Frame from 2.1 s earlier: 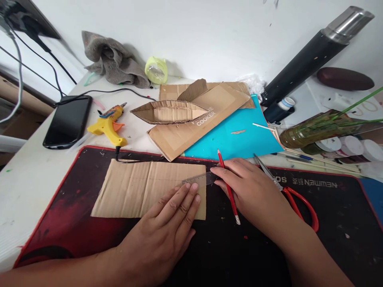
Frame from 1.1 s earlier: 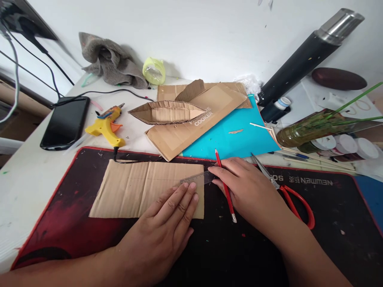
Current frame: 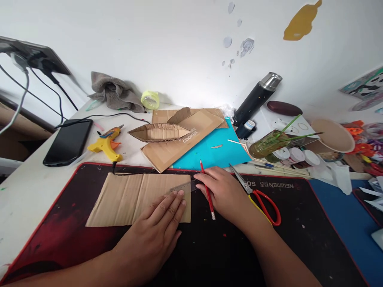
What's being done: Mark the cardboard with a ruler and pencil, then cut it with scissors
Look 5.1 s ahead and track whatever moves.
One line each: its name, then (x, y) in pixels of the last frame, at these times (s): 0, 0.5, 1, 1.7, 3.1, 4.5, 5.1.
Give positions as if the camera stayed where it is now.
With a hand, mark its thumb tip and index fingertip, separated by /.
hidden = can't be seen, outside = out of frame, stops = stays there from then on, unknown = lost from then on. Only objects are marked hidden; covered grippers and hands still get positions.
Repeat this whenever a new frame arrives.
red pencil: (208, 190) (207, 191) (207, 190) (209, 189) (211, 177) (198, 180) (221, 178)
right hand: (197, 183)/(194, 178) (198, 182)/(194, 178) (198, 182)/(193, 178) (199, 180)/(193, 177) (193, 170)/(184, 184) (179, 176)/(177, 189) (204, 169)/(198, 175)

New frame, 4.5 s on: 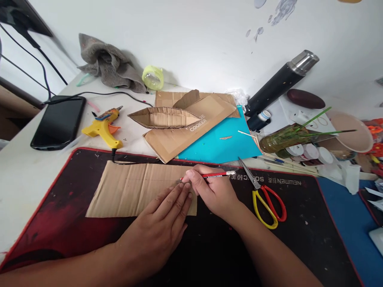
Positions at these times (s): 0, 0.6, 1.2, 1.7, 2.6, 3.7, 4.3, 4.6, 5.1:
clear plastic ruler: (190, 183) (200, 178) (201, 181) (202, 201) (203, 215) (203, 213) (205, 211) stops
red pencil: (208, 175) (234, 174) (219, 183) (225, 187) (232, 182) stops
left hand: (188, 222)/(194, 195) (182, 222)/(193, 197) (184, 214)/(194, 196) (179, 220)/(192, 203) (185, 226)/(188, 202) (169, 222)/(187, 201) stops
right hand: (188, 170)/(184, 182) (215, 163)/(207, 169) (204, 174)/(199, 171) (206, 177)/(198, 174) (211, 169)/(204, 169) (212, 166)/(205, 168) (210, 167)/(202, 168) stops

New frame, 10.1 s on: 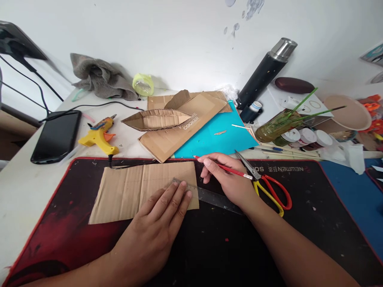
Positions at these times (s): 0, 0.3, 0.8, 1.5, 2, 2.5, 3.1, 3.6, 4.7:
right hand: (203, 157)/(198, 161) (202, 157)/(197, 162) (201, 159)/(197, 163) (201, 158)/(197, 163) (200, 158)/(196, 163) (200, 159)/(195, 164) (204, 155)/(197, 163) (204, 156)/(197, 164) (209, 155)/(197, 169)

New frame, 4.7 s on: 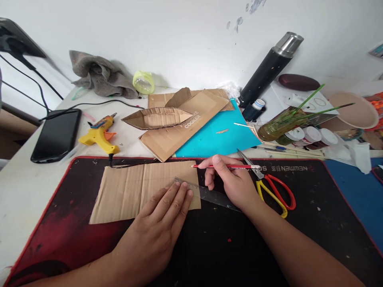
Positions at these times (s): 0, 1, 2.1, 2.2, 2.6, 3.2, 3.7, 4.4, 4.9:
clear plastic ruler: (208, 195) (207, 196) (203, 195) (203, 195) (208, 195) (209, 211) (207, 208) (188, 188) (199, 144)
red pencil: (225, 167) (210, 180) (210, 185) (212, 185) (229, 186) (223, 173) (226, 167) (216, 184) (234, 155)
left hand: (178, 222)/(193, 193) (178, 222)/(194, 192) (177, 221)/(193, 193) (177, 221)/(193, 193) (178, 221)/(193, 194) (178, 221)/(192, 202) (186, 215)/(190, 204) (161, 195)/(173, 188) (168, 199)/(163, 159)
right hand: (211, 154)/(199, 168) (192, 173)/(188, 189) (190, 179)/(188, 192) (191, 178)/(188, 191) (197, 178)/(207, 196) (204, 167)/(197, 169) (210, 159)/(199, 162) (193, 188)/(190, 184) (219, 153)/(214, 150)

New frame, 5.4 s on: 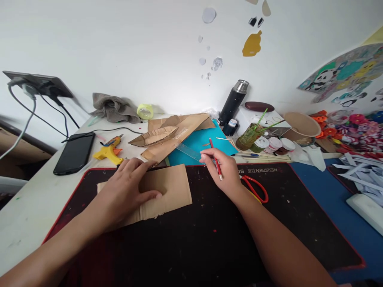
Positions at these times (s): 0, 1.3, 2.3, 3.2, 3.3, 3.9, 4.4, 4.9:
rectangular brown cardboard piece: (146, 195) (168, 189) (190, 169) (184, 178) (184, 182) (187, 200) stops
red pencil: (216, 159) (210, 171) (230, 159) (220, 163) (219, 164) (218, 159) (209, 163) (206, 166)
cardboard boat hull: (154, 136) (154, 136) (157, 138) (160, 143) stops
left hand: (160, 187)/(156, 163) (161, 167)/(151, 175) (153, 145)/(154, 149) (172, 159)/(170, 169) (175, 163)/(170, 177) (182, 180)/(173, 184) (181, 179)/(174, 178) (181, 179)/(174, 178)
right hand: (203, 156)/(199, 155) (193, 162)/(193, 173) (214, 145)/(210, 152) (205, 152)/(201, 163) (203, 153)/(200, 165) (215, 147)/(197, 153) (198, 154)/(193, 166) (193, 158)/(188, 170)

